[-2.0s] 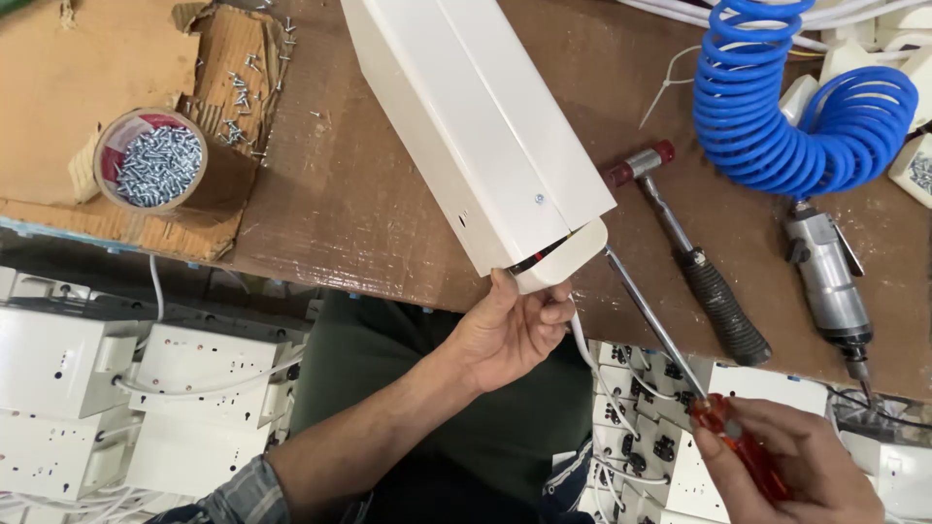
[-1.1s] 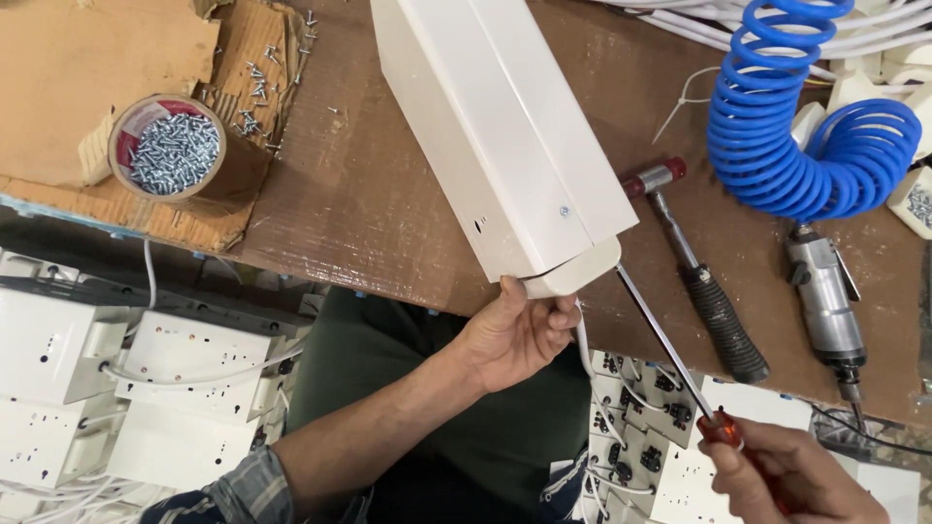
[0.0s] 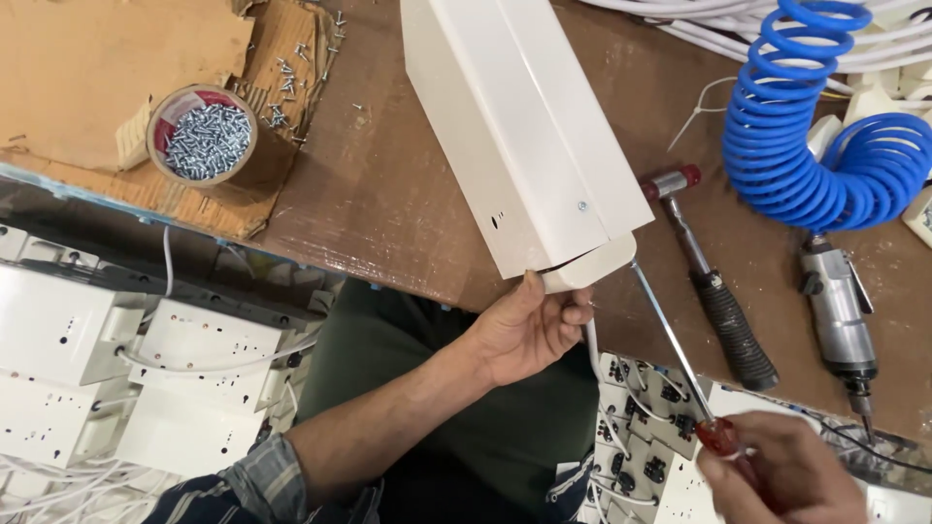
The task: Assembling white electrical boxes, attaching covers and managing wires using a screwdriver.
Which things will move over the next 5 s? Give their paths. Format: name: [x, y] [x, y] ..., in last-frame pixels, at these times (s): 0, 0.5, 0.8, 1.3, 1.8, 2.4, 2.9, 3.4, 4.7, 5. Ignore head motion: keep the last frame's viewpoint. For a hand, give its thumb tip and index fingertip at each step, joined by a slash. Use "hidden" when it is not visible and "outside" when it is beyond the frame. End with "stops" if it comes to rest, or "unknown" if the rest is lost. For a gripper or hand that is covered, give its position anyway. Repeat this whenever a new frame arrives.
white electrical box with cord: [520, 128] [523, 124] [518, 121] [514, 123] [514, 122] [506, 120] [512, 124] [510, 127] [511, 127] [500, 130]
red-handled screwdriver: [703, 408] [720, 399] [698, 401] [701, 393] [708, 397] [703, 396] [701, 397] [696, 400] hidden [622, 404]
left hand: [529, 271]/[582, 278] [533, 274]/[583, 279] [532, 270]/[584, 277] [533, 274]/[582, 278] [532, 276]/[581, 277] [529, 274]/[576, 277] [533, 278]/[581, 279] [533, 278]/[577, 281] [522, 282]/[557, 279] [516, 288]/[545, 280]
right hand: [708, 457]/[701, 427] [728, 434]/[732, 415] [736, 415]/[698, 431] [707, 454]/[727, 438] [731, 437]/[718, 424] [753, 424]/[721, 426] [732, 439]/[705, 424] [713, 440]/[715, 410] unknown

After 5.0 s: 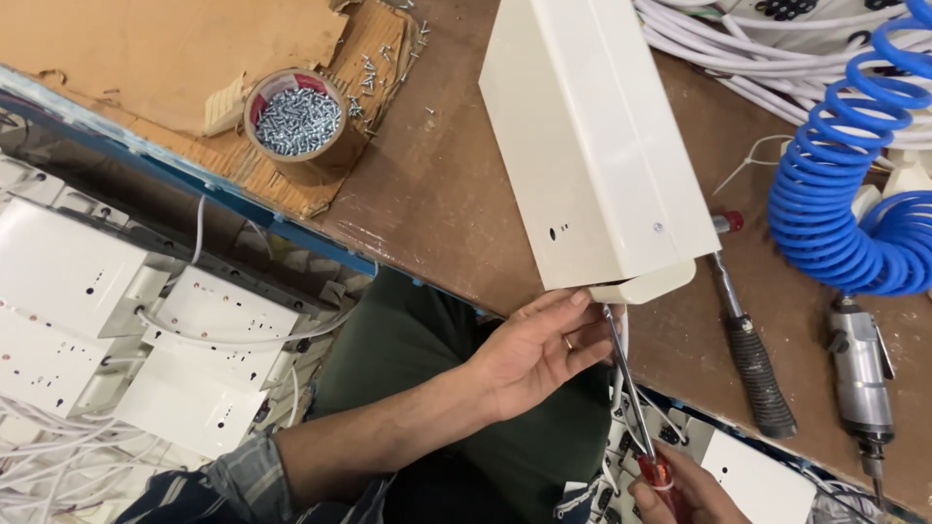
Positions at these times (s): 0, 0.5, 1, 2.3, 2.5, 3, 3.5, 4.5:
red-handled screwdriver: [642, 432] [656, 428] [646, 433] [624, 441] stops
left hand: [577, 296]/[604, 293] [578, 301]/[600, 298] [587, 309]/[615, 310] [609, 340]/[620, 353] [608, 338]/[621, 349] [608, 336]/[616, 351] [606, 331]/[616, 342] [601, 323]/[611, 330]
right hand: [642, 477]/[662, 448] [657, 476]/[679, 449] [680, 463]/[664, 465] [655, 491]/[620, 481] [656, 489]/[620, 483] [610, 483]/[628, 470] [651, 488]/[630, 474] [639, 495]/[608, 489]

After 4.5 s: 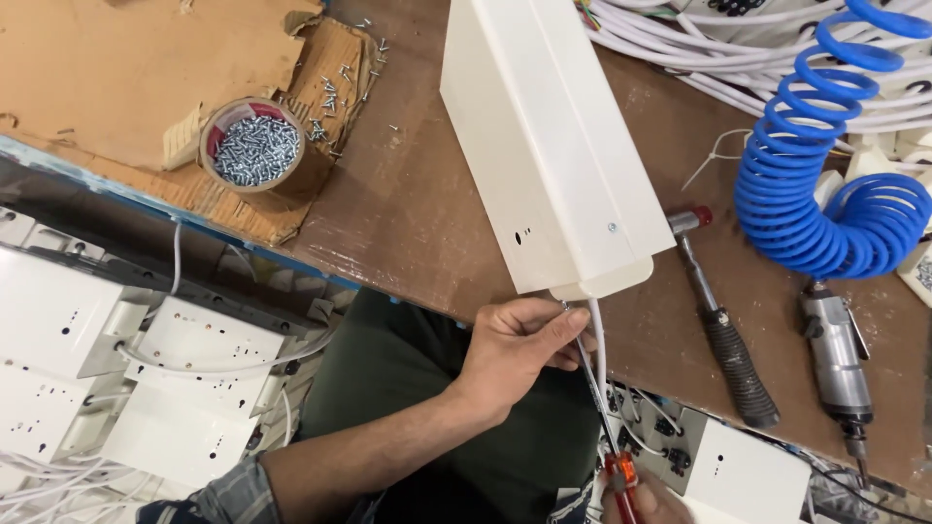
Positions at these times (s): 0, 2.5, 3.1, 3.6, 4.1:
white electrical box with cord: [549, 146] [544, 123] [545, 121] [542, 119] [574, 91]
red-handled screwdriver: [609, 429] [670, 411] [687, 407] hidden hidden
left hand: [574, 317]/[585, 322] [609, 284]/[610, 270] [615, 278]/[615, 268] [631, 275]/[618, 267] [658, 325]/[665, 293]
right hand: [632, 484]/[602, 480] [683, 456]/[697, 448] [685, 455]/[719, 436] unknown

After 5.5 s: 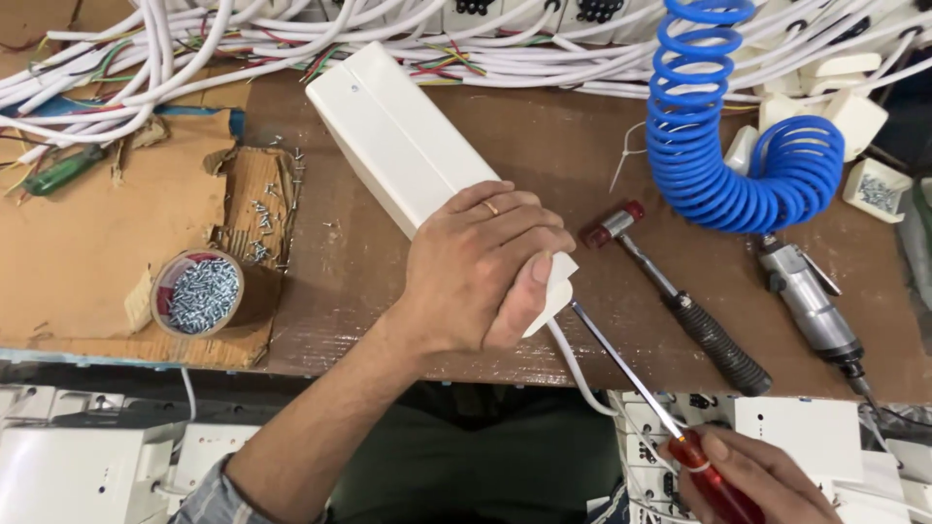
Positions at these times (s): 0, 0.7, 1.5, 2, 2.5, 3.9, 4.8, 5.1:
white electrical box with cord: [434, 178] [431, 176] [432, 180] [430, 180] [429, 177] [456, 189] [450, 181] [451, 182]
red-handled screwdriver: [667, 421] [669, 416] [677, 414] [675, 411] [673, 408] [608, 423] stops
left hand: [546, 262]/[561, 246] [542, 260]/[556, 242] [553, 314]/[568, 251] [551, 310]/[567, 251] [551, 308]/[564, 251] [421, 117]/[342, 47] [405, 107]/[305, 54] [401, 105]/[312, 55]
right hand: [702, 461]/[706, 435] [707, 453]/[707, 436] [722, 434]/[709, 425] [713, 440]/[704, 426] [716, 413]/[700, 424] [626, 467]/[645, 430] [648, 450]/[643, 446] [640, 449]/[646, 438]

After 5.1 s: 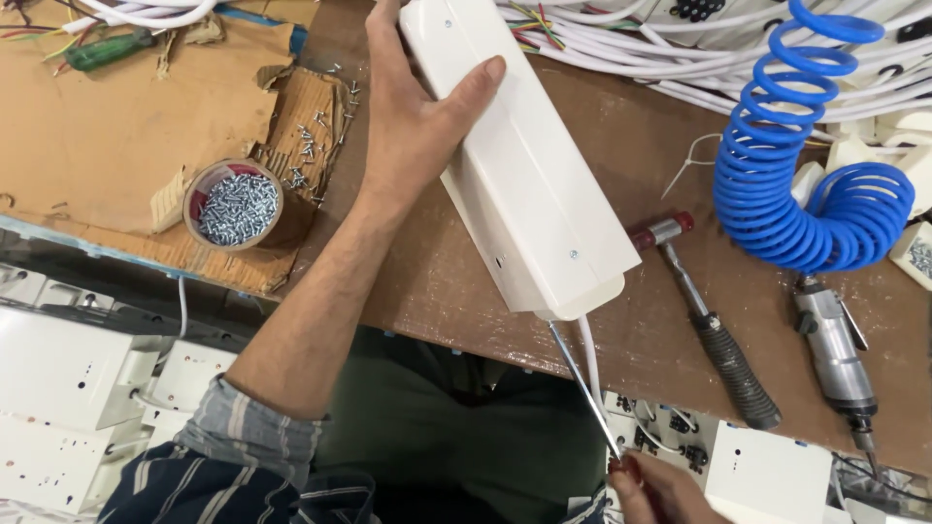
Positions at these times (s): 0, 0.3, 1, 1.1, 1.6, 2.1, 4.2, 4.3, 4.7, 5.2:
white electrical box with cord: [517, 163] [516, 161] [515, 160] [513, 156] [515, 160] [520, 154] [120, 478] [107, 522] [69, 500] [204, 509]
red-handled screwdriver: [606, 429] [609, 430] [609, 432] [617, 433] [672, 358] [673, 369] hidden hidden hidden hidden
left hand: [494, 71]/outside [490, 73]/outside [479, 68]/outside [469, 71]/[401, 1] [495, 342]/[486, 329] [577, 312]/[506, 217] outside/[138, 429] outside/[80, 460] outside/[81, 511] outside/[200, 523]
right hand: [634, 465]/[641, 456] [624, 474]/[640, 453] [634, 455]/[632, 459] [639, 442]/[627, 457] [671, 386]/[697, 361] [622, 280]/[576, 298] unknown

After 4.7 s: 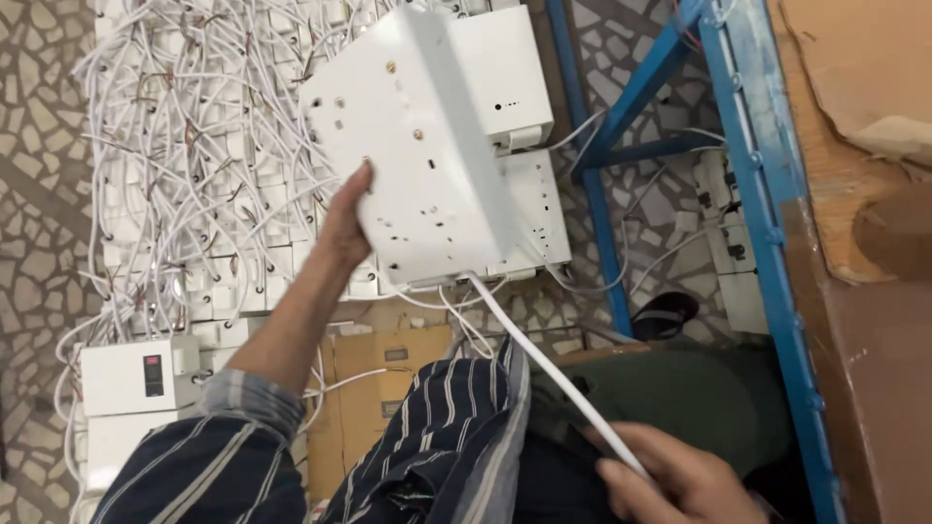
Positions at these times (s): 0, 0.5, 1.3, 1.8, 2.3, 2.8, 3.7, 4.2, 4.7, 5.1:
white electrical box with cord: [411, 153] [396, 242] [418, 243] [431, 246] [435, 240] [440, 228] stops
white power cable: hidden [504, 247] [504, 247] [504, 247] [504, 247] [504, 247] [501, 251] [539, 231] [545, 173] [550, 193]
left hand: [365, 171]/[392, 160] [374, 239]/[371, 235] [399, 243]/[396, 235] [405, 234]/[385, 240] [439, 284]/[450, 287] [516, 305]/[517, 309] [508, 264]/[495, 263] [535, 230]/[542, 231] [566, 165]/[570, 166] [540, 189]/[551, 191]
right hand: [618, 475]/[608, 445] [691, 484]/[701, 478] [672, 516]/[665, 511] [624, 430]/[617, 399] [609, 415]/[599, 381] [564, 386]/[567, 337] [605, 392]/[609, 348] [598, 376]/[610, 338] [596, 388]/[606, 351] [594, 380]/[605, 346]

